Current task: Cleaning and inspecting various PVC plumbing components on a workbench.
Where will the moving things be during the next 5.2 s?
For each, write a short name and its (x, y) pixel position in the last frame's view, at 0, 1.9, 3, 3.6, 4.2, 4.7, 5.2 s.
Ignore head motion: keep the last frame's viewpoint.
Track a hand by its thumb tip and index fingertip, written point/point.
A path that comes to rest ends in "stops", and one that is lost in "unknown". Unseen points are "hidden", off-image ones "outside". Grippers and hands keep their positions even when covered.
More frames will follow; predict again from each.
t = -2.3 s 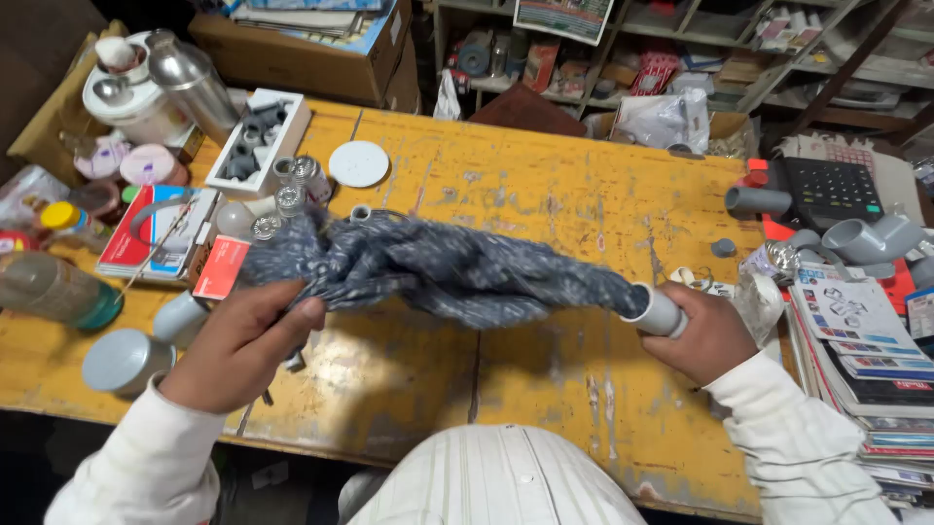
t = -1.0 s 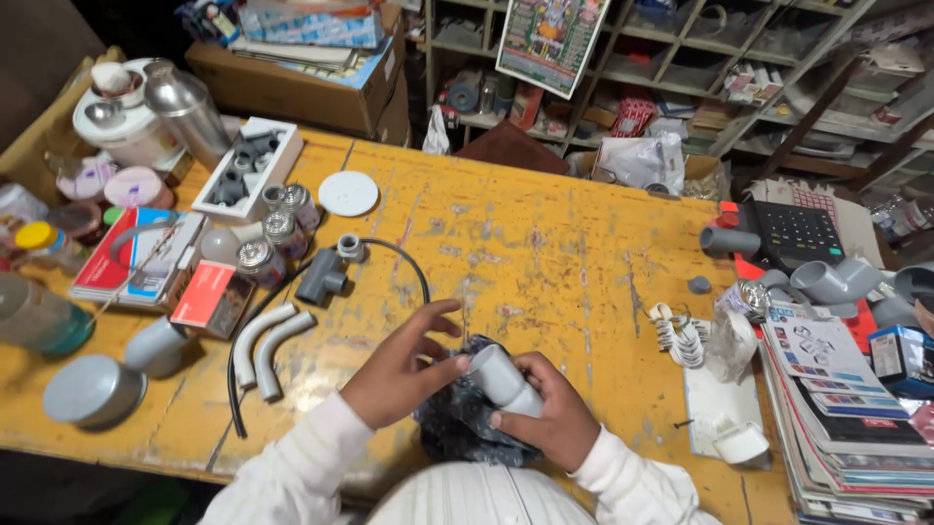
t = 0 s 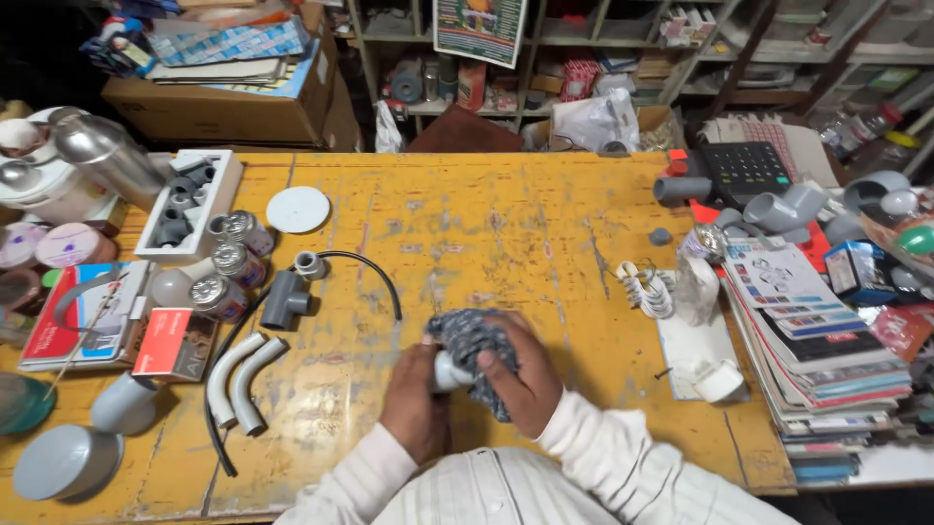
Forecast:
dark patterned cloth: (476, 347) (545, 386) (439, 367) (369, 359) (392, 353) (403, 331) (385, 311)
grey PVC reducer coupling: (450, 370) hidden (96, 244) stops
small metal can with shiny wrapped top: (705, 244) (705, 244) (688, 252) (429, 359) (350, 387) (405, 397) hidden
left hand: (424, 342)/(441, 352) (134, 230)/(126, 192) (454, 409)/(436, 352) (462, 388)/(418, 317) (392, 398)/(360, 352) (443, 395)/(423, 351) (380, 333)/(392, 302)
right hand: (487, 350)/(486, 325) (557, 397)/(564, 375) (686, 247)/(699, 232) (463, 354)/(453, 321) (450, 375)/(417, 349) (438, 340)/(433, 326) (406, 349)/(398, 315)

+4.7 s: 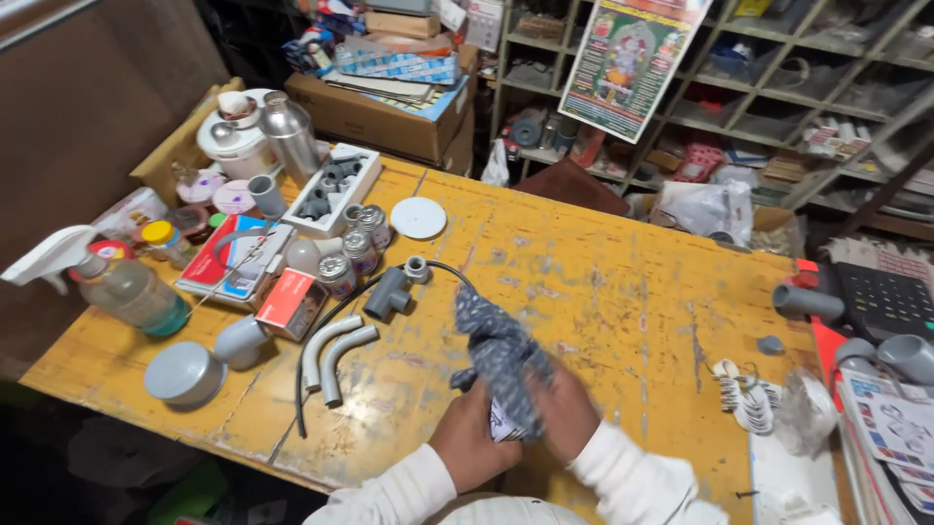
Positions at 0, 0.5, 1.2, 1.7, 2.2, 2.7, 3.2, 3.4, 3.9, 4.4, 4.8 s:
dark patterned cloth: (501, 354) (498, 331) (492, 334) (505, 328) (504, 385) (461, 332) (401, 321) (391, 322) (434, 338) (425, 338) (264, 311)
small metal can with shiny wrapped top: (504, 419) hidden hidden (478, 382) (446, 368) (417, 355) (390, 342) (375, 347) (383, 355) (232, 362) (106, 363)
left hand: (525, 430)/(516, 380) (481, 349)/(497, 324) (444, 323)/(479, 325) (463, 342)/(495, 341) (466, 365)/(497, 371) (443, 340)/(476, 340) (394, 337)/(407, 337) (376, 340)/(392, 335) (381, 358)/(390, 320) (217, 399)/(252, 320) (84, 402)/(114, 325)
right hand: (530, 373)/(526, 358) (506, 373)/(505, 338) (509, 363)/(488, 360) (521, 370)/(521, 341) (499, 415)/(502, 386) (463, 375)/(479, 341) (407, 367)/(415, 337) (409, 360)/(405, 336) (443, 384)/(451, 355) (446, 367)/(499, 341) (111, 318)/(125, 257)

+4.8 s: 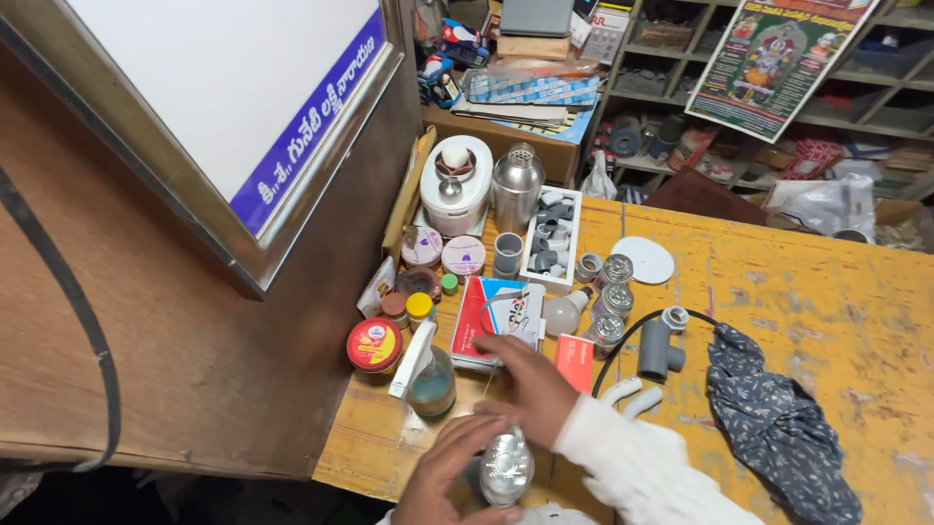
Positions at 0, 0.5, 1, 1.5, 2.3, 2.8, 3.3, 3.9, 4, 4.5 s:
small metal can with shiny wrapped top: (505, 467) (437, 492) (434, 467) (420, 377) (416, 343) stops
small metal solvent can: (606, 334) (606, 334) (606, 334) (606, 334) (604, 333) (602, 332) (465, 393) (409, 374) stops
small metal solvent can: (614, 302) (614, 302) (614, 302) (614, 302) (614, 302) (614, 302) (614, 302) (609, 301) (608, 301) (551, 314)
spray bottle with white trigger: (428, 382) (390, 387) (339, 395) stops
left hand: (516, 519)/(509, 424) outside/(437, 447) (444, 498)/(432, 419) (441, 431)/(396, 380) (439, 416)/(423, 370) (436, 419)/(432, 386) (430, 428)/(428, 442) (439, 432)/(442, 406) (434, 432)/(442, 412) (426, 441)/(444, 404)
right hand: (485, 412)/(481, 342) (381, 422)/(390, 355) (382, 391)/(376, 343) (429, 398)/(410, 351) (550, 332)/(532, 311) (631, 341)/(601, 319) (483, 405)/(478, 368) (555, 305)/(557, 289) (595, 301)/(611, 282) (560, 322)/(572, 296)

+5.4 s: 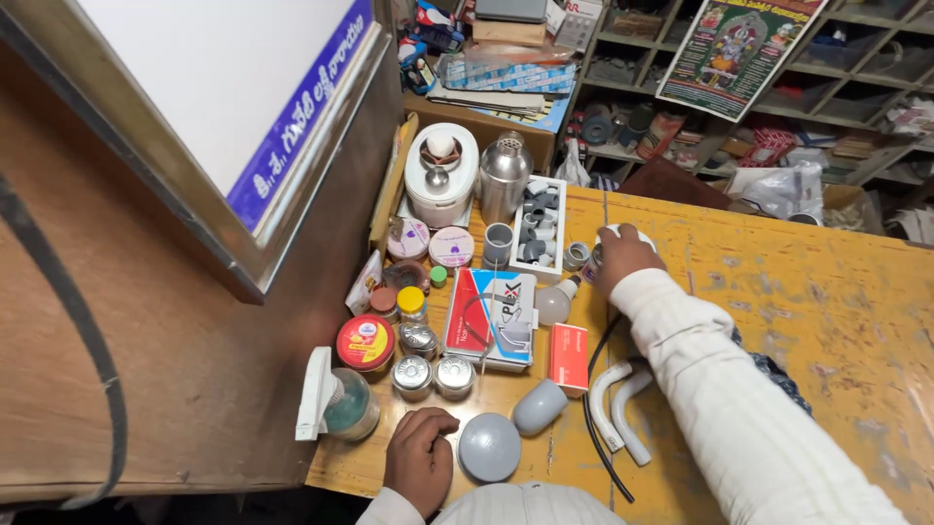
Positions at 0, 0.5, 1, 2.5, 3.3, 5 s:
small metal solvent can: (595, 262) (568, 281) (390, 422) (385, 413) stops
round grey PVC end cap: (489, 446) (489, 446) hidden (489, 443) (496, 443) (505, 434)
grey PVC elbow: (540, 407) (540, 407) (540, 407) (533, 392) (491, 389) (507, 382)
left hand: (437, 440)/(451, 426) (434, 456)/(442, 457) (415, 485)/(424, 473) (500, 479)/(468, 427) (505, 484)/(483, 432) (727, 489)/(721, 490)
right hand: (595, 267)/(596, 233) (566, 304)/(579, 266) (407, 424)/(402, 408) (540, 417)/(549, 390) (506, 417)/(513, 396) outside

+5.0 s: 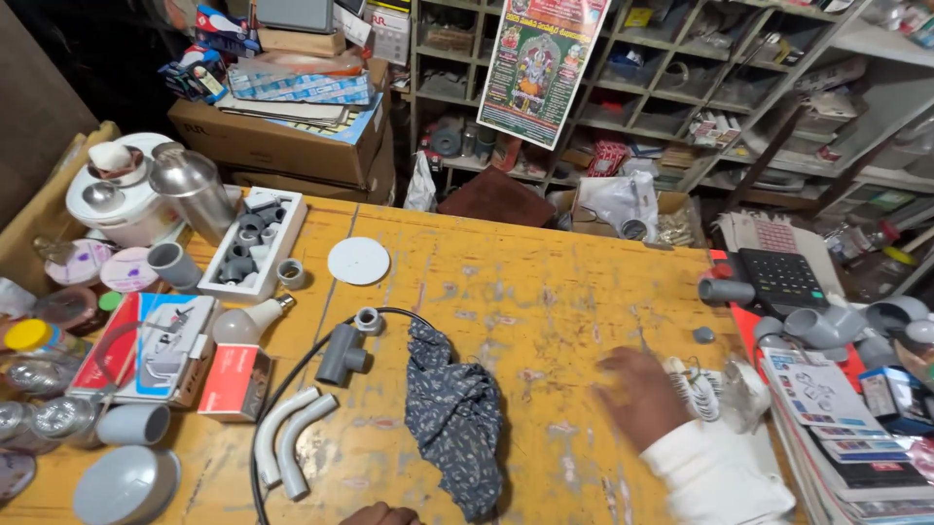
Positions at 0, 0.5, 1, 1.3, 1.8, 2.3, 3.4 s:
dark patterned cloth: (455, 416) (455, 416) (455, 416) (455, 416) (476, 403) (427, 403) (528, 425)
large light grey PVC tee: (825, 327) (763, 310) (711, 295) (479, 454) (359, 446) hidden (409, 469)
curved metal pipe clamp: hidden hidden hidden (673, 340) (628, 341) stops
left hand: (409, 509)/(401, 511) (397, 494)/(395, 494) (398, 488)/(393, 488) (425, 439)/(448, 418) (345, 428)/(357, 411) (400, 394)/(403, 377) (379, 380)/(401, 400)

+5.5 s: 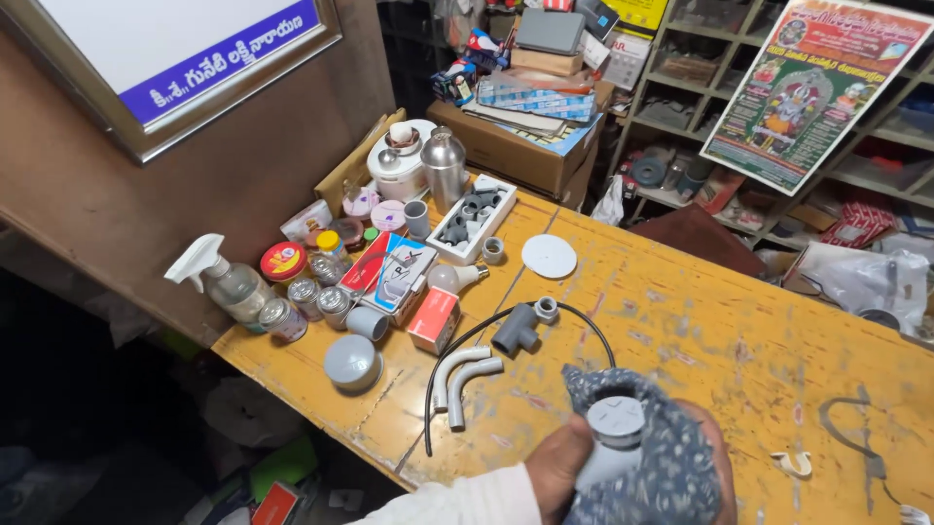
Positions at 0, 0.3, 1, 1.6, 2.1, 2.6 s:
dark patterned cloth: hidden hidden (671, 446) (590, 434) (594, 400) (594, 400)
large light grey PVC tee: (613, 442) (656, 454) (609, 413) (496, 308) (413, 169) (461, 221)
left hand: (629, 483)/(620, 440) (661, 518)/(623, 432) (624, 458)/(607, 407) (491, 305)/(477, 287) (416, 181)/(394, 160) (457, 212)/(440, 202)

